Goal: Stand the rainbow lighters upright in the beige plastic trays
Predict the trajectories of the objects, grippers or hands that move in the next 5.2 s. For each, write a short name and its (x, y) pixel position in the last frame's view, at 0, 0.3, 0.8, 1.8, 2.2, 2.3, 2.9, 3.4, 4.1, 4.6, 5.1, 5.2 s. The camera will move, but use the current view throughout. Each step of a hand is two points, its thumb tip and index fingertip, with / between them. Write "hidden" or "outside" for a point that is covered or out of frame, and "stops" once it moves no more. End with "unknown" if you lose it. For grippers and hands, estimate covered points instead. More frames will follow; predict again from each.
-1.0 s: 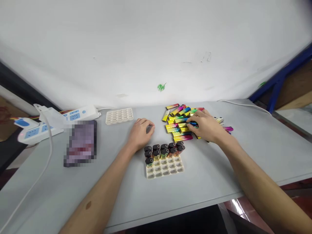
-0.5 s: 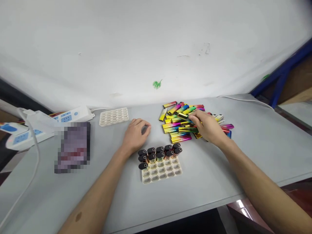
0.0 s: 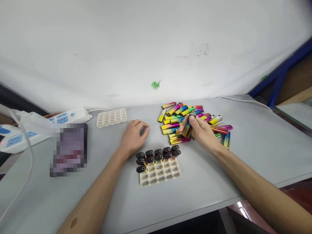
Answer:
blue-gold rainbow lighter: (187, 127) (194, 123) (195, 127) (193, 127) (200, 134) (200, 153) (150, 167) stops
blue-gold rainbow lighter: (227, 140) (227, 140) (227, 140) (227, 140) (227, 140) (227, 140) (227, 140) (226, 140) (235, 127) (198, 120) (206, 125) (204, 123)
right hand: (190, 117)/(182, 124) (196, 113)/(188, 121) (194, 114)/(194, 132) (197, 115)/(189, 131) (194, 137)/(199, 134) (198, 153)/(202, 145) (150, 177)/(156, 170) (224, 131)/(227, 135) (230, 130)/(232, 124) (198, 114)/(192, 116) (212, 110)/(203, 128) (212, 110)/(202, 126)

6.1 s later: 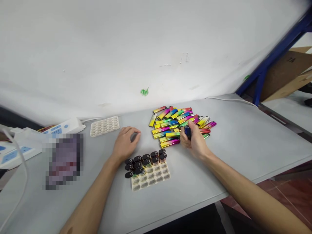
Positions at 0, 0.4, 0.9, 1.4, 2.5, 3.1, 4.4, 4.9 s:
blue-gold rainbow lighter: (187, 133) (186, 132) (176, 158) (149, 169) stops
green-gold rainbow lighter: hidden hidden hidden hidden (175, 130) (177, 132) (175, 137) (173, 138)
right hand: (186, 121)/(188, 140) (186, 122)/(186, 139) (173, 160)/(176, 153) (148, 175)/(151, 168) (174, 130)/(177, 131) (174, 126)/(175, 133) (173, 127)/(178, 144) (170, 143)/(174, 142)

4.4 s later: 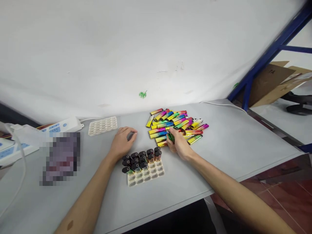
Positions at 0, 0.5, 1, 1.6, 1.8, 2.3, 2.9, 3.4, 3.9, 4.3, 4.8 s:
green-gold rainbow lighter: (171, 137) (168, 137) (156, 165) (153, 165) (155, 164) (154, 164) stops
pink-gold rainbow lighter: (164, 143) (164, 143) (164, 143) (164, 143) (164, 143) (164, 143) (168, 143) (166, 134) (169, 124) (176, 129) (179, 133)
right hand: (169, 127)/(173, 143) (165, 141)/(169, 140) (151, 171)/(158, 162) (149, 168)/(157, 164) (151, 168)/(159, 164) (153, 170)/(159, 164) (166, 142)/(168, 141) (168, 138)/(167, 138) (169, 127)/(169, 125) (173, 123)/(176, 125) (175, 124)/(178, 138)

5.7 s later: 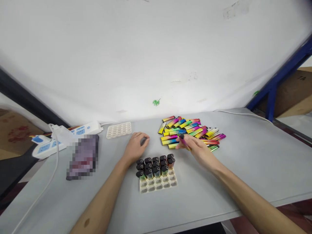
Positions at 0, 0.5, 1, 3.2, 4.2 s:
green-gold rainbow lighter: (141, 175) (141, 175) (141, 175) (144, 171) (141, 165)
blue-gold rainbow lighter: (149, 174) (149, 174) (149, 174) (153, 170) (147, 163)
blue-gold rainbow lighter: (157, 172) (157, 172) (157, 172) (162, 170) (155, 161)
green-gold rainbow lighter: (165, 170) (165, 170) (165, 170) (169, 168) (161, 158)
pink-gold rainbow lighter: (184, 141) (181, 170) (175, 167) (171, 166) (168, 155)
beige plastic tray: (158, 180) (158, 180) (158, 180) (157, 181) (156, 170)
left hand: (148, 139)/(149, 140) (148, 139)/(150, 140) (148, 139)/(150, 140) (158, 172)/(162, 155) (153, 147)/(158, 147)
right hand: (184, 138)/(180, 144) (181, 171)/(181, 166) (173, 173)/(173, 168) (177, 129)/(178, 136) (185, 130)/(184, 127)

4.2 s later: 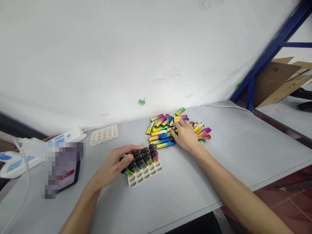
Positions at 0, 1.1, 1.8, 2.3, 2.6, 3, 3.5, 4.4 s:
white power cable: (226, 107) (226, 107) (223, 106) (213, 101) (216, 98) (215, 100) (219, 96) (223, 94)
left hand: (135, 152)/(143, 150) (130, 140)/(131, 142) (131, 140)/(132, 142) (130, 140)/(131, 142) (130, 140)/(131, 142) (131, 140)/(132, 142) (130, 141)/(131, 142) (169, 109)/(172, 110)
right hand: (172, 129)/(171, 126) (183, 112)/(180, 113) (205, 107)/(208, 104) (211, 102)/(212, 102) (217, 99)/(217, 99) (216, 100)/(216, 102) (220, 97)/(219, 98) (223, 95)/(222, 96)

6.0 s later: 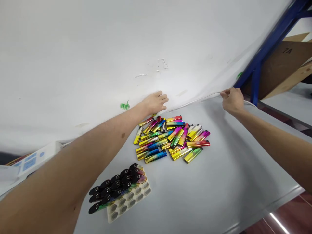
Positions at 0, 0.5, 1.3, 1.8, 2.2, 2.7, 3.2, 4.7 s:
green-gold rainbow lighter: (149, 120) (156, 128) (171, 148) (174, 149) (171, 149) (137, 182) (122, 199) (110, 206)
beige plastic tray: (128, 199) (128, 199) (126, 205) (125, 208) stops
white power cable: (222, 93) (225, 100) stops
left hand: (160, 107)/(160, 112) (150, 131)/(149, 125) (122, 218)/(109, 171) (117, 218)/(106, 172) (123, 215)/(114, 171) (126, 223)/(120, 180) (121, 211)/(118, 191) (118, 209)/(114, 178)
right hand: (222, 93)/(221, 95) (179, 116)/(175, 112) (165, 141)/(167, 166) (166, 140)/(172, 162) (165, 142)/(169, 163) (123, 211)/(128, 202) (115, 219)/(113, 207) (154, 151)/(156, 153)

